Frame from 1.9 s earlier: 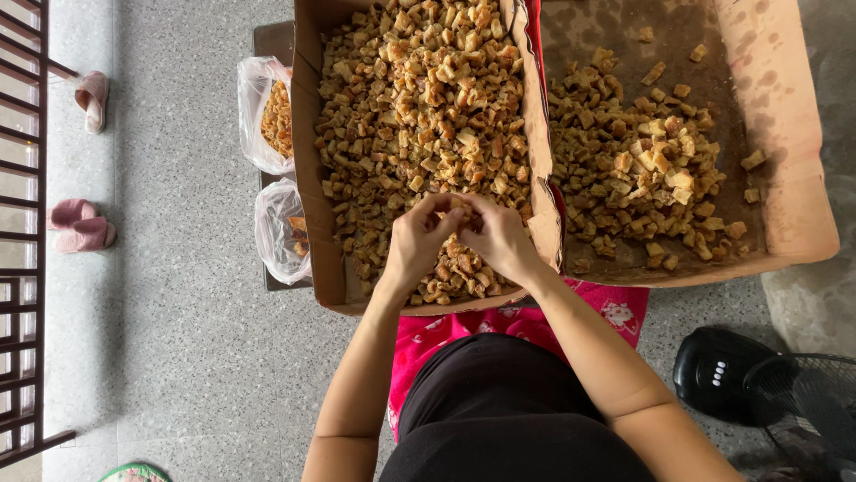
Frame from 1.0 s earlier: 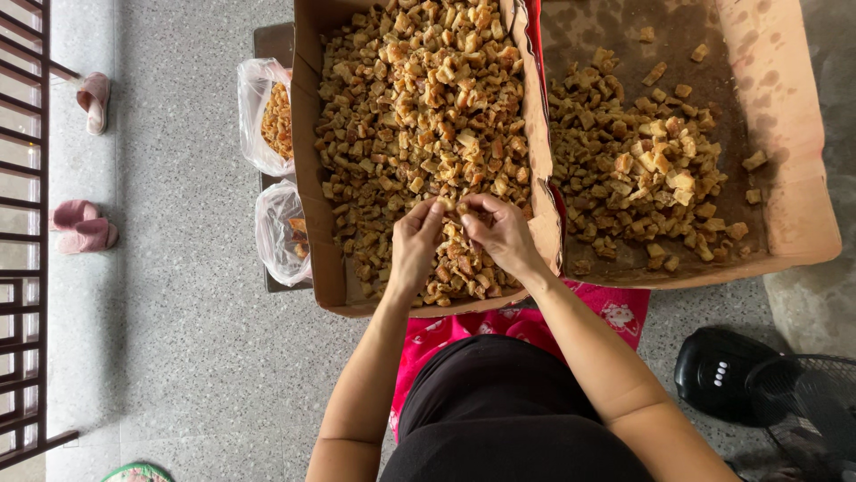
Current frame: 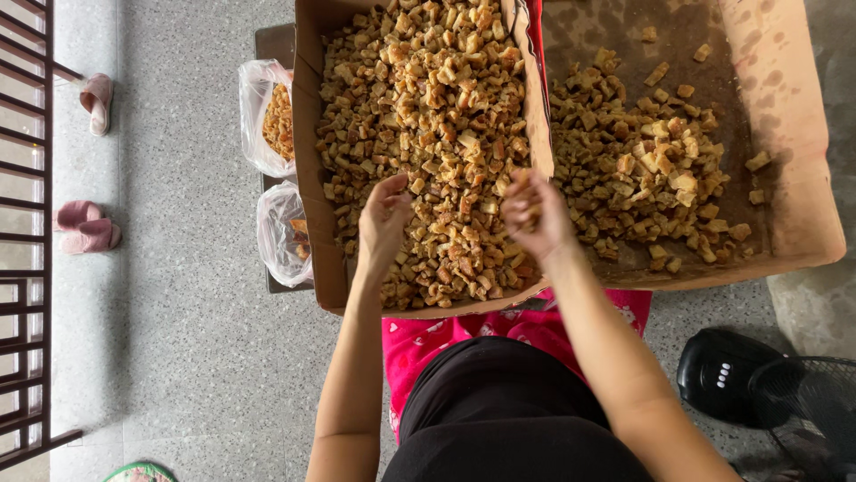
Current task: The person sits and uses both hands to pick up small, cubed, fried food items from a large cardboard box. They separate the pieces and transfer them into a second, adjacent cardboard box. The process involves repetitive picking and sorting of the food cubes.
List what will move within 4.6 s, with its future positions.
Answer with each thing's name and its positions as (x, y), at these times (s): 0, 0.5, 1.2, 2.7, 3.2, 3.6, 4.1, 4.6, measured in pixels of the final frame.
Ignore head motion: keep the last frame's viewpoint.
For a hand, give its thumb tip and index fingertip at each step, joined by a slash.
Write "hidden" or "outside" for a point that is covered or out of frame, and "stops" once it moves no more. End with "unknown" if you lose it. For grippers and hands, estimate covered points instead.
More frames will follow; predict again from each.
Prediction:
handful of fried food cubes: (526, 204) (632, 130) hidden hidden hidden hidden hidden hidden
handful of fried food cubes: hidden hidden hidden (482, 215) (475, 232) (468, 240) (467, 237) (473, 249)
left hand: (406, 198)/(404, 178) (493, 251)/(478, 201) (416, 217)/(421, 194) (426, 238)/(425, 207) (468, 235)/(471, 210) (467, 236)/(464, 219) (473, 238)/(464, 227) (475, 250)/(463, 254)
right hand: (531, 174)/(519, 182) (613, 121)/(642, 98) (490, 199)/(487, 196) (481, 227)/(483, 218) (485, 218)/(470, 229) (478, 225)/(466, 231) (479, 228)/(462, 236) (477, 237)/(475, 243)

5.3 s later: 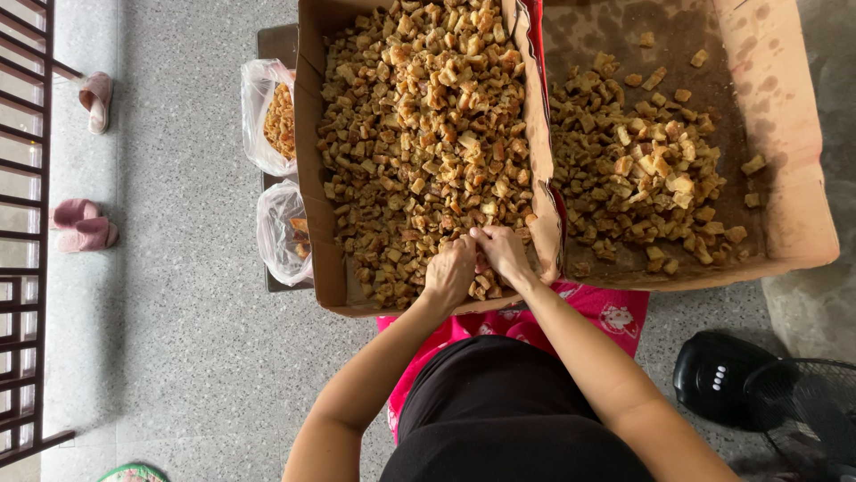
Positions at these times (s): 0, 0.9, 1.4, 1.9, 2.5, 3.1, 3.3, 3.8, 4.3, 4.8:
handful of fried food cubes: (473, 246) (454, 233) (451, 234) (454, 251) (594, 155) hidden hidden hidden hidden hidden
handful of fried food cubes: hidden hidden hidden hidden hidden (424, 223) (434, 217) (465, 228) (471, 229) (457, 221)
left hand: (466, 252)/(461, 243) (445, 224)/(441, 244) (441, 231)/(450, 239) (428, 223)/(439, 232) (396, 215)/(396, 198) (431, 232)/(429, 207) (436, 212)/(440, 187) (450, 197)/(460, 172) (474, 237)/(477, 221) (433, 193)/(441, 185)
right hand: (477, 230)/(476, 240) (473, 223)/(461, 221) (464, 235)/(453, 236) (457, 246)/(450, 249) (598, 127)/(598, 123) (507, 184)/(502, 180) (480, 188)/(464, 188) (494, 181)/(448, 188) (513, 175)/(450, 179) (515, 177)/(454, 183)

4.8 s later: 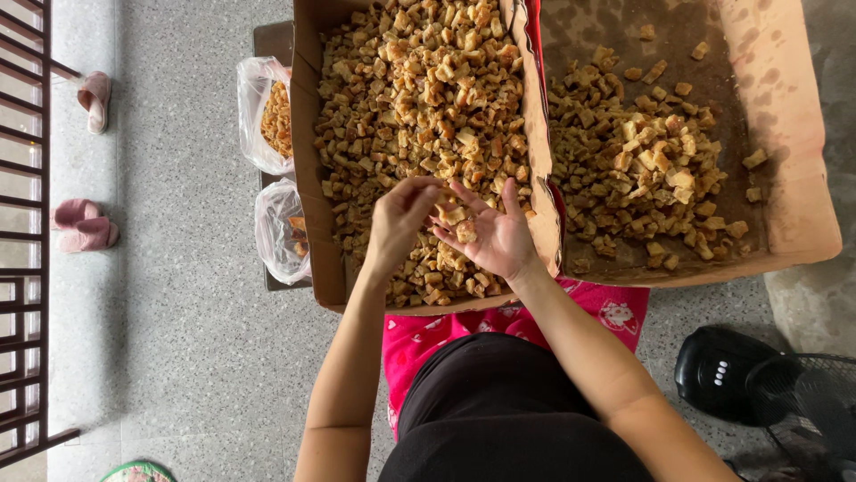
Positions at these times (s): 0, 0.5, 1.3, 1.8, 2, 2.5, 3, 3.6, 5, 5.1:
handful of fried food cubes: (457, 221) (468, 219) (464, 211) (542, 177) (663, 139) hidden hidden hidden hidden hidden
clump of fried food cubes: hidden hidden hidden hidden hidden (409, 204) (446, 214) (470, 201) (463, 201) (463, 200)
left hand: (432, 193)/(441, 184) (465, 230)/(469, 222) (428, 206)/(433, 192) (388, 188)/(389, 175) (365, 199)/(366, 188) (410, 206)/(405, 191) (427, 206)/(443, 203) (440, 197)/(454, 187) (457, 214)/(452, 188) (457, 216)/(454, 191)
right hand: (516, 176)/(454, 182) (509, 179)/(462, 181) (477, 205)/(457, 205) (551, 152)/(544, 158) (670, 107)/(679, 102) (539, 167)/(538, 162) (466, 206)/(451, 193) (500, 191)/(475, 184) (472, 209)/(462, 190) (470, 213)/(459, 193)

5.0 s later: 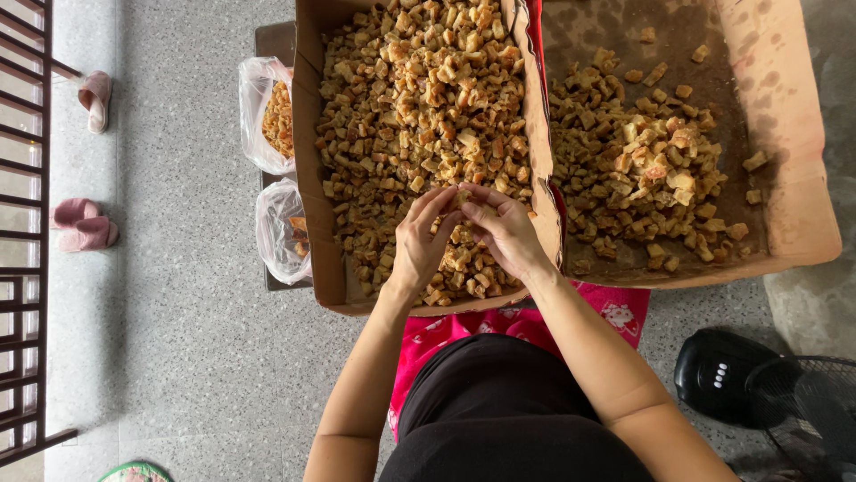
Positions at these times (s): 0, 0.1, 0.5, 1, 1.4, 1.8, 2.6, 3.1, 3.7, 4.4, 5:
clump of fried food cubes: (461, 199) (462, 199) (463, 205) (462, 206) (453, 211) (457, 217) (527, 206) hidden hidden hidden hidden
large clump of fried food cubes: hidden hidden hidden hidden hidden hidden hidden (461, 231) (456, 206) (455, 212) (454, 217)
left hand: (456, 213)/(451, 187) (456, 215)/(453, 189) (459, 215)/(460, 192) (448, 201)/(460, 195) (406, 195)/(422, 193) (444, 205)/(451, 219) (434, 205)/(439, 198) (448, 221)/(460, 221) (428, 202)/(434, 177) (443, 213)/(450, 185) (433, 214)/(446, 191)
right hand: (471, 208)/(461, 189) (469, 212)/(458, 192) (471, 213)/(460, 190) (470, 215)/(462, 194) (467, 221)/(460, 203) (473, 212)/(468, 217) (520, 174)/(518, 179) (601, 151)/(607, 142) (471, 218)/(467, 193) (483, 208)/(473, 196) (483, 208)/(476, 204)

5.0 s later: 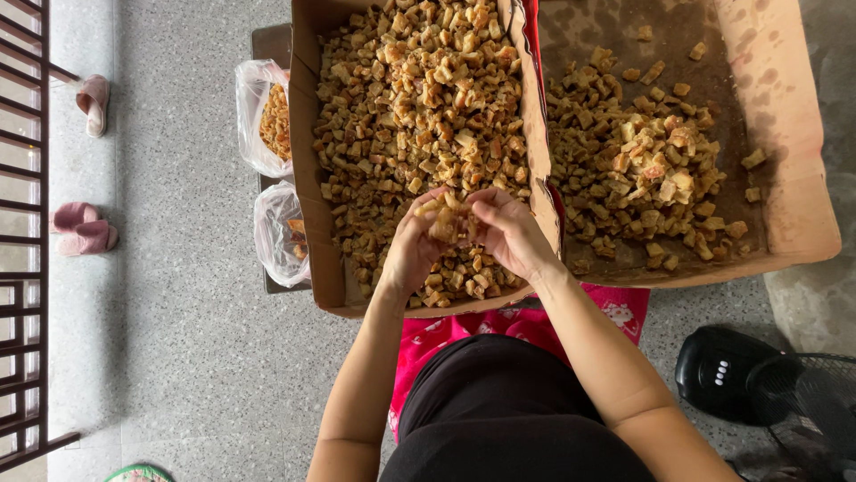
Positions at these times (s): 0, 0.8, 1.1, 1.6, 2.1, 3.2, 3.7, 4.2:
large clump of fried food cubes: (452, 218) (440, 218) (431, 210) (436, 217) (443, 217) (474, 210) (458, 214) (472, 226)
left hand: (430, 215)/(444, 192) (447, 224)/(444, 201) (431, 211)/(428, 193) (413, 203)/(436, 211) (424, 198)/(433, 210) (421, 201)/(424, 193) (455, 211)/(455, 204) (453, 213)/(472, 222)
right hand: (481, 209)/(474, 205) (470, 237)/(456, 232) (471, 245)/(455, 222) (461, 221)/(448, 221) (453, 235)/(455, 232) (496, 213)/(491, 207) (473, 224)/(471, 219) (500, 219)/(507, 221)

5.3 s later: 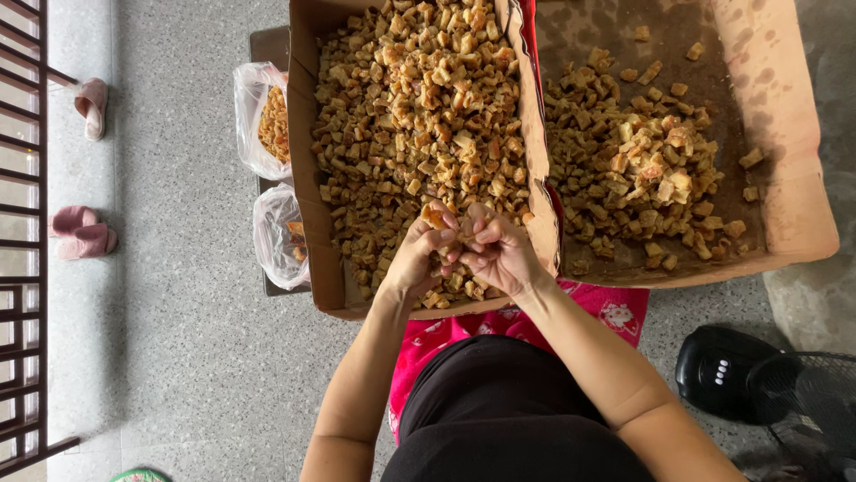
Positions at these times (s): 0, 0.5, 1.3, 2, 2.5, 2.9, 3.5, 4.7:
large clump of fried food cubes: (448, 225) (468, 219) (463, 214) (454, 211) (464, 215) (461, 213) (459, 208) (454, 208)
left hand: (449, 230)/(450, 225) (449, 211)/(467, 208) (395, 208)/(412, 190) (410, 195)/(432, 201) (418, 200)/(433, 199) (451, 216)/(451, 186) (441, 214)/(444, 213) (449, 215)/(443, 207)
right hand: (480, 235)/(486, 234) (491, 190)/(465, 195) (506, 180)/(467, 184) (468, 205)/(454, 200) (481, 191)/(460, 205) (475, 189)/(452, 204) (467, 212)/(454, 217) (473, 207)/(457, 204)

